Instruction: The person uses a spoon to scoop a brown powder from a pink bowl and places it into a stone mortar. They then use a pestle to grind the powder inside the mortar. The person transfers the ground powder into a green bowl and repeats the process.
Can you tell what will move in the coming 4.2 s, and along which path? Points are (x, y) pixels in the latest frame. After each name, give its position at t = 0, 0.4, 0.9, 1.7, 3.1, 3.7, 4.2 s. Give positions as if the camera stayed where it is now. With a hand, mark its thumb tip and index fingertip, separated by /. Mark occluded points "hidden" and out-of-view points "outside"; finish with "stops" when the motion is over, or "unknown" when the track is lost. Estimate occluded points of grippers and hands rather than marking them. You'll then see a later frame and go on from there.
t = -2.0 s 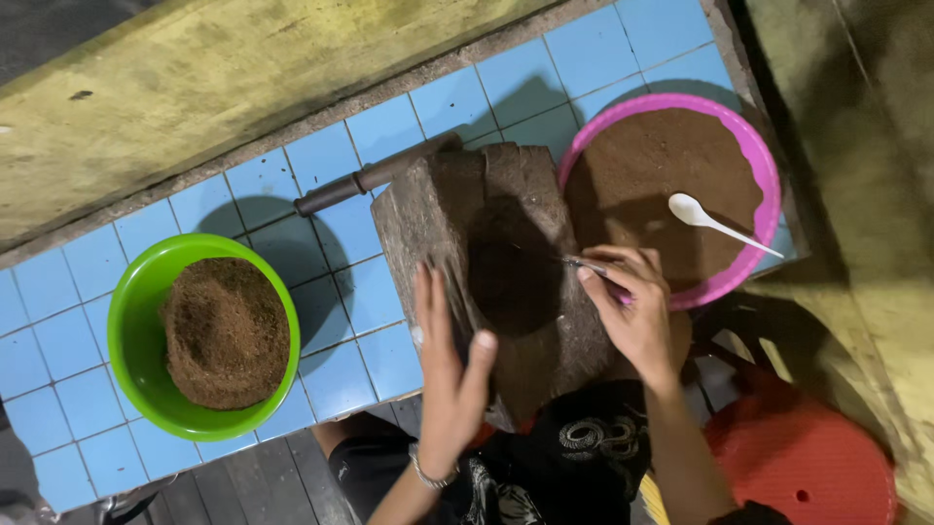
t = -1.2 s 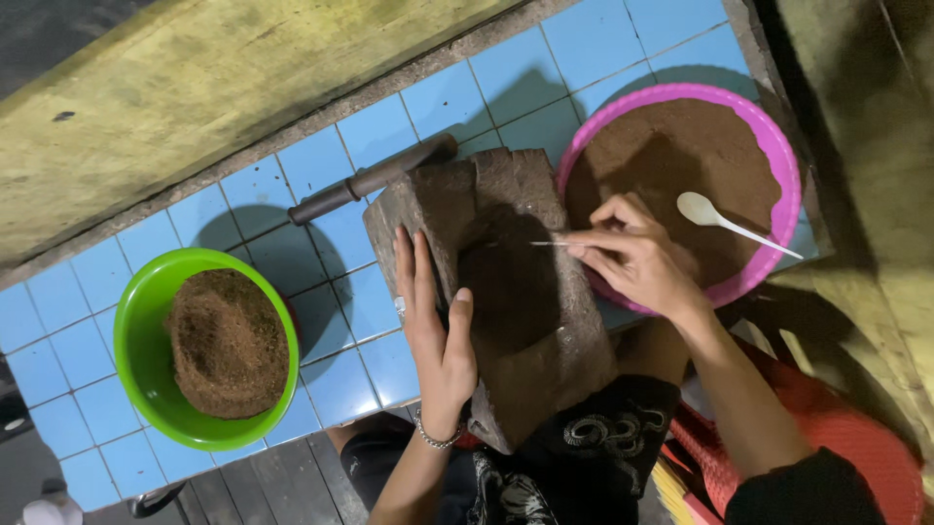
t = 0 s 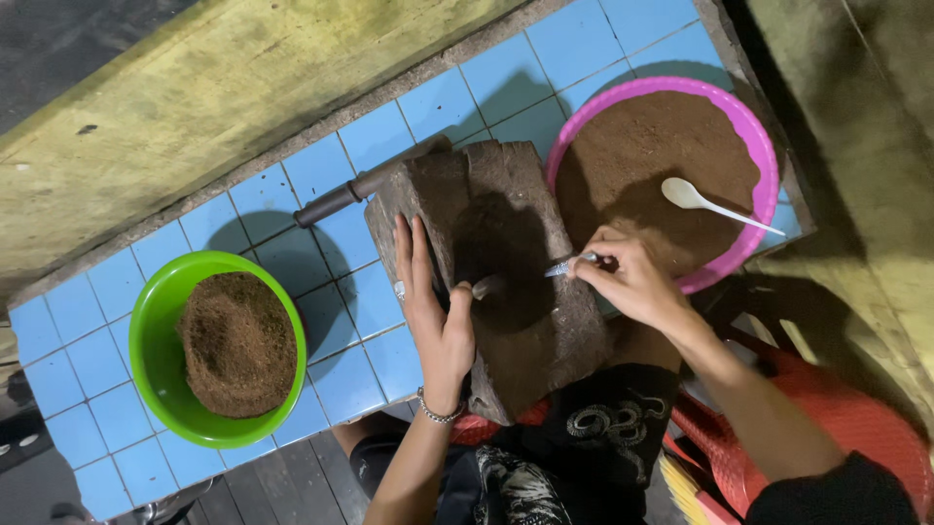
metal spoon: (543, 273) (557, 262) (729, 197) (551, 283) (550, 283) (555, 275) (555, 275)
right hand: (576, 273)/(575, 275) (604, 257)/(606, 266) (746, 220)/(756, 216) (581, 293)/(580, 294) (577, 290)/(582, 292) (595, 280)/(573, 274) (593, 292)/(579, 283)

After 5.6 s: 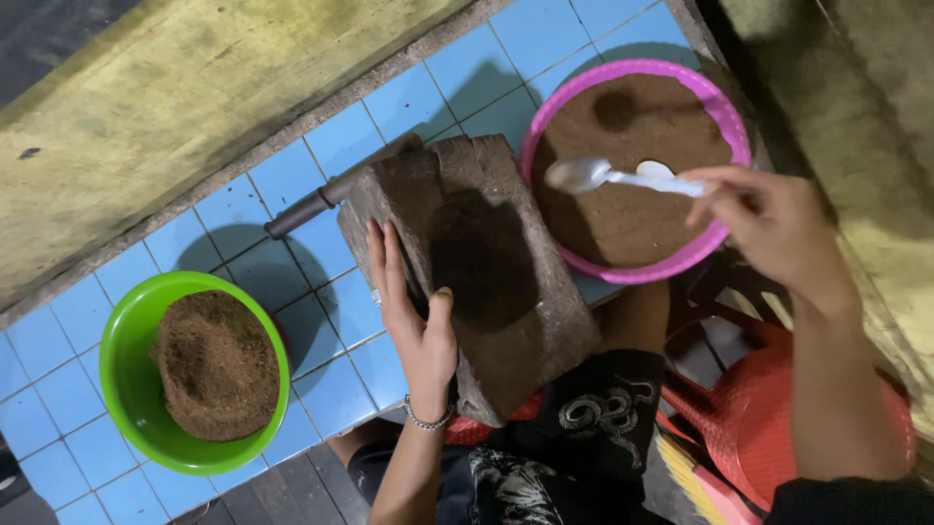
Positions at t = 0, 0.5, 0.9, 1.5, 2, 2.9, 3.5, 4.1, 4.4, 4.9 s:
metal spoon: (630, 179) (607, 215) (527, 277) (536, 272) (522, 245) (519, 259) (513, 247) (532, 258) (562, 240) (604, 216)
rectangular stone mortar: (470, 273) (475, 267) (474, 265) (477, 262) (478, 266) (480, 258) (473, 251) (469, 267) stops
right hand: (710, 199)/(681, 180) (701, 242)/(676, 228) (555, 292)/(540, 278) (585, 290)/(553, 273) (565, 248)/(536, 233) (552, 268)/(540, 260) (573, 236)/(531, 236) (566, 232)/(547, 227) (631, 234)/(607, 228) (707, 230)/(673, 225)

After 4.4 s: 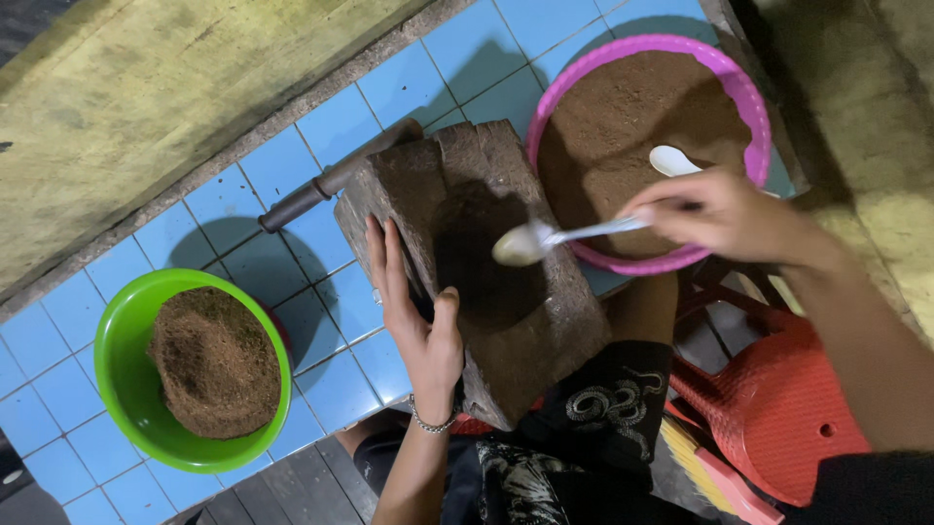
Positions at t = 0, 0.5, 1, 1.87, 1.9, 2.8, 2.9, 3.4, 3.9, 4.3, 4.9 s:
metal spoon: (572, 233) (618, 208) (536, 267) (645, 177) (615, 206) (531, 262) (568, 230) (567, 229) (531, 270) (633, 187) (542, 250)
left hand: (447, 282)/(391, 225) (449, 282)/(391, 223) (446, 290)/(384, 216) (451, 278)/(394, 222) (451, 277)/(394, 221) (448, 292)/(384, 219) (448, 291)/(385, 219) (450, 291)/(397, 224) (448, 293)/(385, 219) (447, 293)/(384, 218) (453, 304)/(384, 222)
right hand: (646, 227)/(620, 220) (729, 223)/(693, 219) (571, 270)/(557, 269) (739, 217)/(717, 213) (719, 238)/(693, 236) (587, 254)/(567, 254) (636, 233)/(615, 229) (641, 252)/(630, 243) (571, 269)/(557, 269) (707, 197)/(692, 183) (594, 286)/(581, 276)

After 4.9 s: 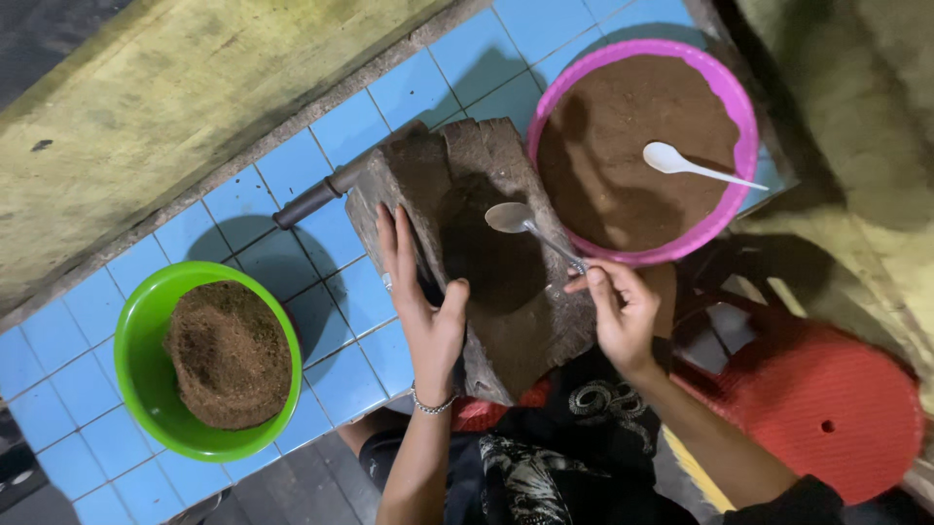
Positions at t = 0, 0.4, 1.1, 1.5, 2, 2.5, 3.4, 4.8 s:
metal spoon: (543, 239) (561, 225) (441, 298) (450, 298) (426, 395) (390, 412) (391, 408) (275, 117)
rectangular stone mortar: (474, 258) (447, 273) (394, 299) (395, 300) (417, 288) (416, 286) (415, 287) (388, 313)
left hand: (459, 284)/(396, 205) (435, 295)/(367, 222) (342, 331)/(295, 279) (342, 319)/(288, 274) (308, 195)/(313, 194) (301, 198)/(306, 194) (303, 202)/(305, 197) (367, 420)/(351, 393)
right hand: (592, 272)/(579, 263) (606, 278)/(597, 260) (498, 338)/(486, 323) (502, 345)/(491, 327) (460, 421)/(461, 405) (436, 441)/(436, 421) (441, 430)/(439, 412) (331, 120)/(336, 118)

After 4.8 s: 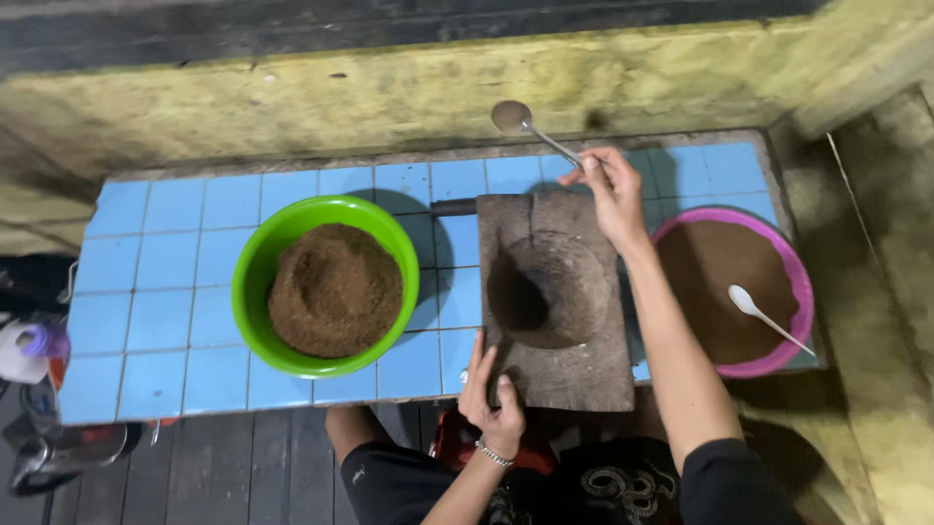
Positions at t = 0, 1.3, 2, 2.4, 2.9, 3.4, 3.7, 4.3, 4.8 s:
metal spoon: (546, 140) (645, 178) (657, 196) (663, 259) (622, 258) (607, 242) (615, 260) (622, 256) (623, 252)
rectangular stone mortar: (555, 300) (543, 287) (537, 284) (535, 300) stops
left hand: (498, 376)/(494, 348) (433, 302)/(455, 286) (481, 374)/(446, 314) (446, 359)/(449, 313) (436, 358)/(446, 323) (444, 377)/(451, 338) (438, 360)/(450, 324) stops
right hand: (587, 159)/(581, 161) (669, 227)/(662, 221) (679, 248)/(670, 237) (676, 316)/(672, 304) (655, 308)/(647, 296) (649, 287)/(640, 276) (655, 314)/(646, 301) (658, 311)/(649, 298) (662, 312)/(653, 298)

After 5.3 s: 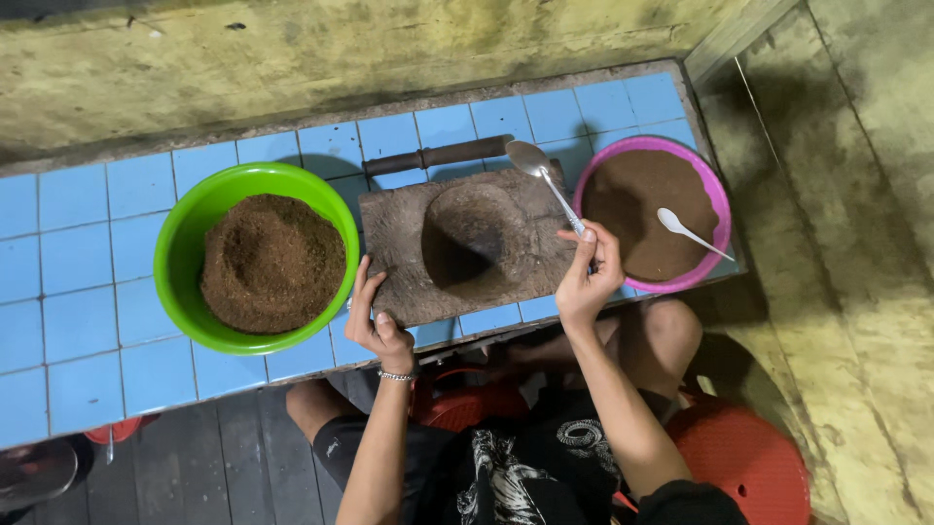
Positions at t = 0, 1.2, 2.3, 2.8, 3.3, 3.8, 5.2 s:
metal spoon: (552, 187) (516, 200) (434, 255) (261, 306) (189, 355) (192, 362) (255, 324)
green plastic bowl: (257, 258) (257, 258) (257, 258) (257, 258) (245, 260) (256, 280) (259, 294)
left hand: (382, 315)/(388, 277) (385, 311)/(383, 273) (427, 256)/(425, 260) (215, 330)/(244, 328) (148, 383)/(170, 374) (153, 390)/(173, 379) (250, 324)/(267, 337)
right hand: (590, 232)/(580, 223) (566, 231)/(556, 226) (485, 256)/(482, 248) (384, 373)/(389, 386) (313, 334)/(315, 345) (331, 351)/(328, 357) (504, 227)/(502, 230)

